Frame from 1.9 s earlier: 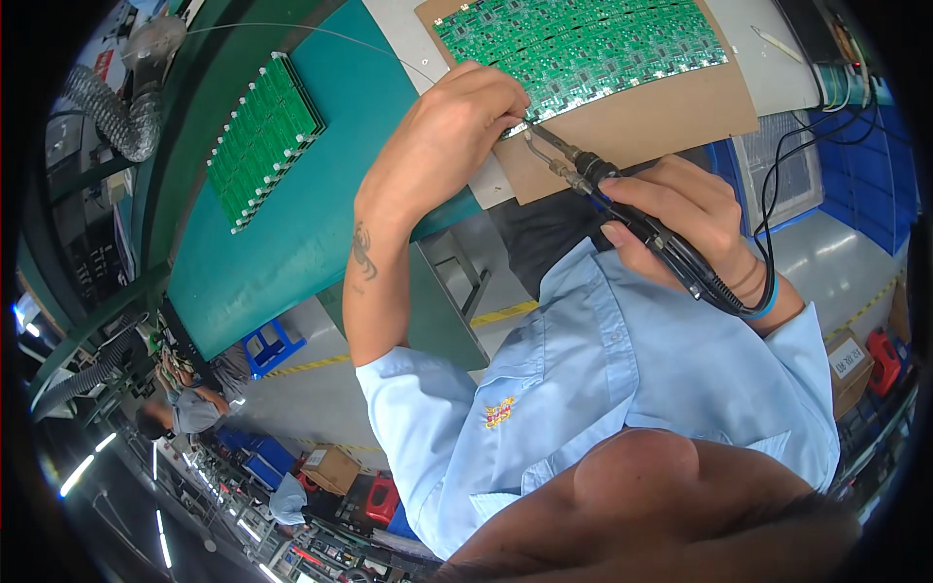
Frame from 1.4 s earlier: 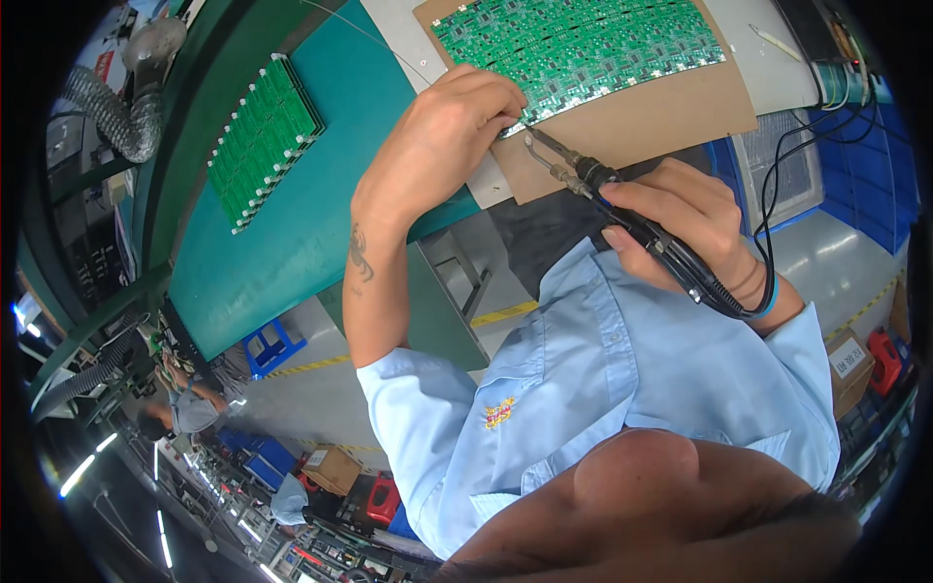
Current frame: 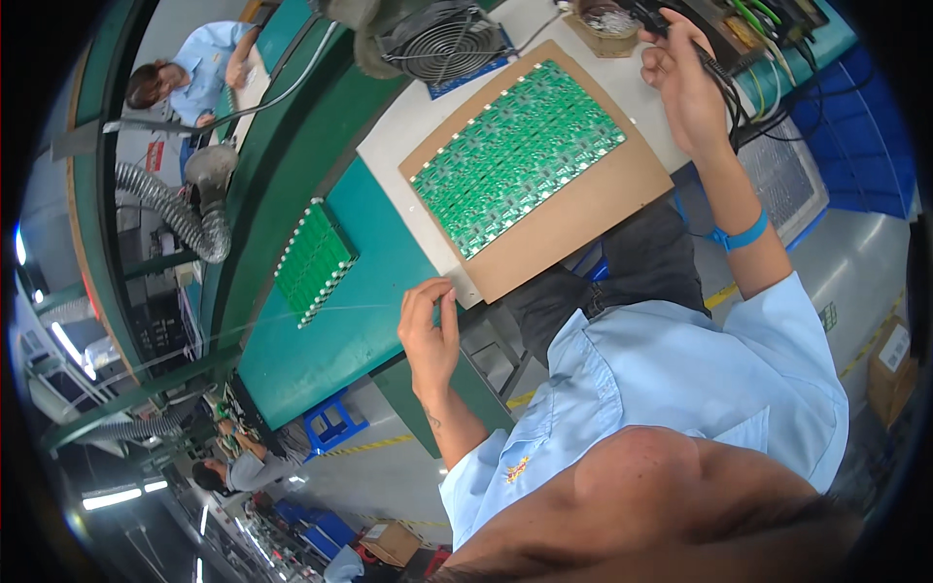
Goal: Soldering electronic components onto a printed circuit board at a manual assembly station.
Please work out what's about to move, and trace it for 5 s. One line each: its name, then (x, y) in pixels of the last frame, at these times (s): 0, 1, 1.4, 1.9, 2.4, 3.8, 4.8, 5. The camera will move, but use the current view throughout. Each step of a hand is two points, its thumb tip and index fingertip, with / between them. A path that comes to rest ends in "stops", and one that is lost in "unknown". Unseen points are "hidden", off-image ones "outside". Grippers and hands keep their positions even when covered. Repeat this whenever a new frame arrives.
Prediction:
black soldering iron: (663, 29) (664, 66) stops
long thin solder wire: (350, 308) (260, 345) (259, 337) (257, 325) (256, 313) stops
left hand: (451, 295)/(451, 288) (442, 306)/(439, 299) (441, 308)/(439, 296) (435, 293)/(432, 276) (433, 226)/(418, 210) (517, 222)/(443, 175) (556, 205)/(500, 103) (559, 201)/(503, 101)
right hand: (670, 25)/(658, 13) (649, 89)/(621, 84) (654, 174)/(653, 146) (652, 180)/(655, 151) (648, 182)/(651, 153) (645, 134)/(641, 122) (605, 127)/(604, 124) (606, 127)/(605, 122)

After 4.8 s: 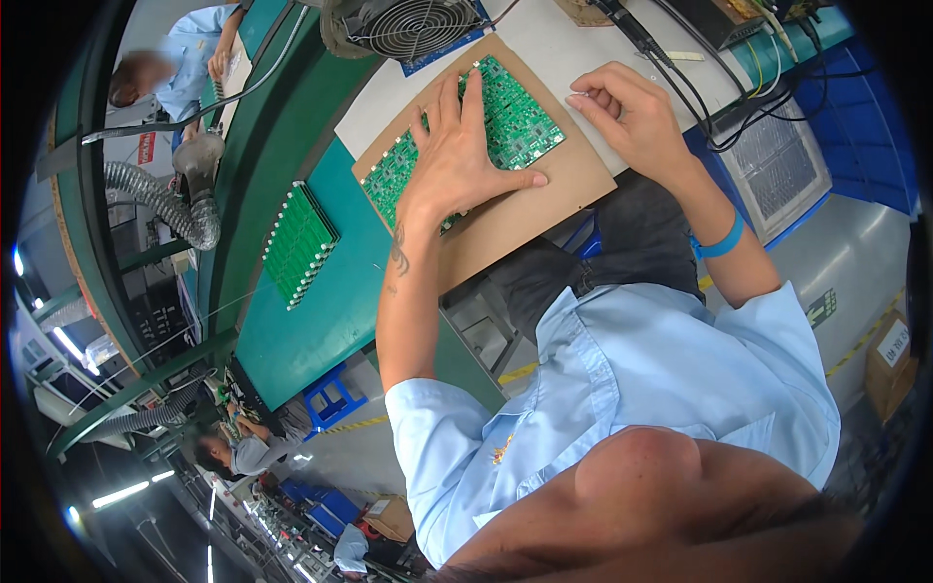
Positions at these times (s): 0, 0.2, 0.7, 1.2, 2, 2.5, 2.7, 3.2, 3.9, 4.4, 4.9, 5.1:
green circuit board panel with white connectors: (466, 149) (466, 149) (469, 144) (473, 138) (479, 140) (439, 154) (379, 169) (365, 178) (301, 200) (304, 195) (333, 196) (378, 177)
small white connector: (571, 96) (577, 90) (580, 87) (576, 94) (565, 150) (511, 151) (466, 162) (413, 172) (290, 251) (311, 241) (335, 231) (424, 167)
left hand: (534, 180)/(472, 77) (537, 176)/(476, 75) (542, 166)/(482, 68) (539, 175)/(471, 59) (535, 184)/(473, 60) (494, 201)/(416, 69) (443, 211)/(351, 80) (429, 217)/(333, 89) (340, 264)/(266, 138) (345, 259)/(264, 136) (376, 246)/(290, 118) (445, 205)/(342, 83)
right hand: (583, 98)/(582, 94) (584, 98)/(583, 93) (586, 96)/(582, 89) (583, 108)/(579, 103) (573, 154)/(564, 152) (522, 157)/(510, 153) (478, 169)/(460, 159) (432, 186)/(416, 175) (326, 244)/(312, 249) unknown

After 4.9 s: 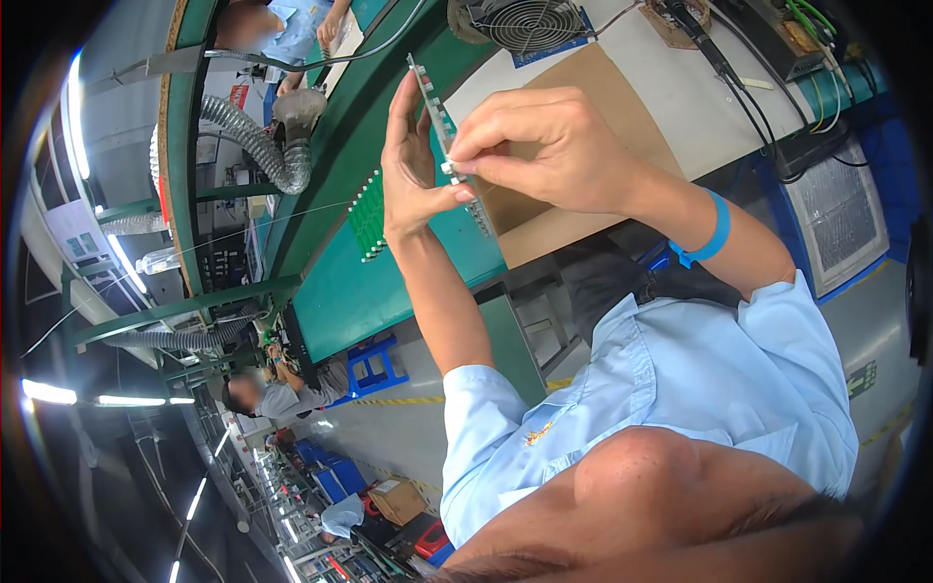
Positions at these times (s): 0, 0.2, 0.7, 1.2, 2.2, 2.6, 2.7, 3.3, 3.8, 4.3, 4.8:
green circuit board panel with white connectors: (446, 146) (491, 136) (560, 135) (559, 139) (547, 138) stops
black soldering iron: (703, 42) (703, 42) (703, 42) (703, 42) (703, 42) (703, 42) (703, 42) (708, 47) (720, 65) (618, 173) (650, 177)
long thin solder wire: (299, 210) (299, 210) (299, 210) (299, 210) (299, 210) hidden hidden hidden hidden (586, 231) (336, 275)
small white connector: (449, 166) (532, 133) (645, 122) (652, 132) hidden hidden hidden hidden hidden hidden hidden
left hand: (476, 195)/(415, 79) (539, 176)/(466, 59) (629, 160)/(581, 69) (639, 161)/(594, 76) (634, 159)/(593, 73) (554, 190)/(538, 139) (489, 216)/(482, 187) (473, 233)/(478, 219) (461, 238)/(463, 232) (589, 214)/(589, 218) (612, 210)/(605, 200)
right hand: (482, 165)/(469, 162) (557, 147)/(547, 141) (656, 130)/(648, 118) (665, 135)/(656, 126) (661, 124)/(654, 118) (688, 69)/(681, 53) (688, 47)/(672, 43) (722, 55)/(707, 29) (709, 81)/(711, 44) (604, 216)/(595, 185) (634, 212)/(633, 187)

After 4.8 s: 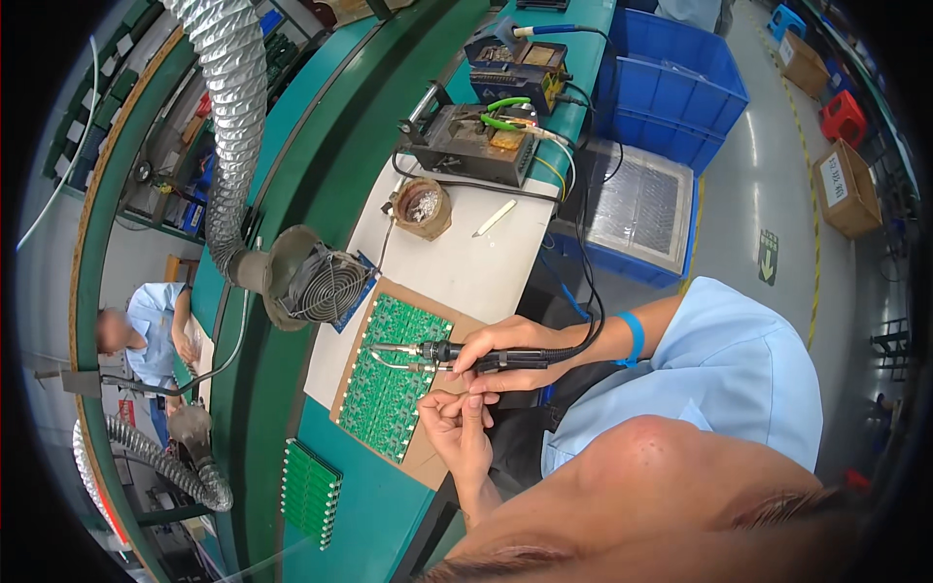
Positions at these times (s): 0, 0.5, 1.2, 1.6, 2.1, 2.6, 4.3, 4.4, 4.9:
black soldering iron: (469, 356) (495, 321) hidden hidden (471, 232) (498, 248) (516, 314) stops
long thin solder wire: (299, 547) (272, 474) (360, 501) (370, 545) (348, 552) hidden (299, 372) stops
left hand: (467, 395)/(458, 392) (469, 385)/(465, 378) (379, 478)/(376, 480) (380, 475)/(379, 476) (378, 479)/(372, 480) (415, 383)/(410, 381) (427, 335)/(425, 339) stops
right hand: (479, 386)/(462, 373) (486, 343)/(469, 331) (448, 232)/(436, 224) unknown

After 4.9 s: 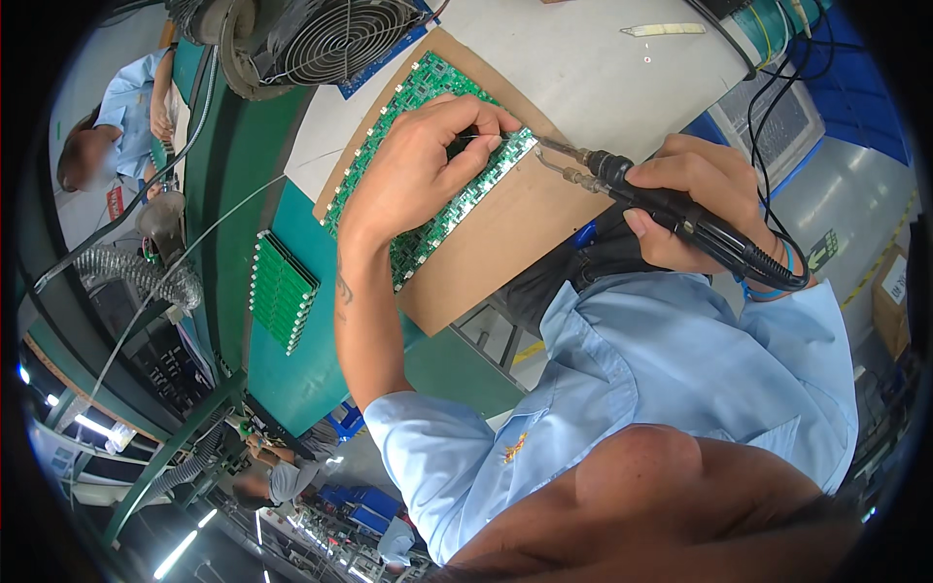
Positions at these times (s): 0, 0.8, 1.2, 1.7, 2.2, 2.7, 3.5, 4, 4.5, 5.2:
green circuit board panel with white connectors: (423, 163) (423, 163) (423, 163) (423, 163) (423, 163) (423, 163) (423, 163) (420, 158) (407, 178) (398, 206)
black soldering iron: (659, 203) (654, 203) (658, 211) (679, 156) (668, 32) (635, 28) outside stops
long thin solder wire: (251, 198) (258, 226) (254, 202) (249, 229) (211, 289) (264, 416) (246, 437) stops
left hand: (494, 143)/(486, 147) (502, 141)/(502, 139) (501, 141)/(502, 140) (495, 141)/(498, 141) (501, 163)/(497, 162) (465, 296)/(461, 291) (414, 305)/(383, 288) (390, 256)/(357, 240) (377, 269)/(342, 263) (359, 277)/(347, 272)
right hand: (635, 217)/(637, 182) (637, 221)/(630, 178) (639, 226)/(633, 185) (648, 162)/(644, 121) (625, 25)/outside (610, 32)/outside outside (519, 94)/(501, 64) (510, 117)/(489, 76) (490, 114)/(477, 117)

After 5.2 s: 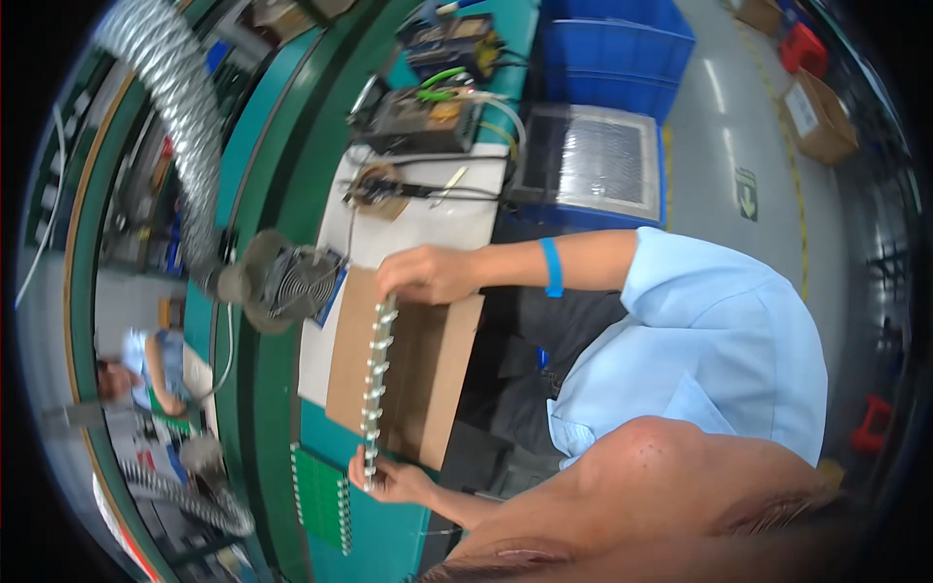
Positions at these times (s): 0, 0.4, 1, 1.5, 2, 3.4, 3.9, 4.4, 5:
green circuit board panel with white connectors: (379, 386) (356, 398) (360, 392) (376, 394) (373, 395) (409, 373) (409, 375) (407, 380) (349, 420)
left hand: (375, 455)/(363, 450) (359, 450)/(353, 446) (358, 444)/(351, 439) (366, 446)/(361, 441) (373, 447)/(369, 439) (397, 434)/(367, 437) (396, 432)/(366, 435) (391, 442)/(371, 445) (365, 501)/(341, 487)
right hand: (397, 296)/(386, 297) (389, 306)/(380, 298) (389, 312)/(381, 304) (398, 312)/(393, 306) (395, 311)/(391, 305) (415, 287)/(405, 286) (419, 284)/(407, 282) (415, 286)/(400, 282) (385, 291)/(378, 292)

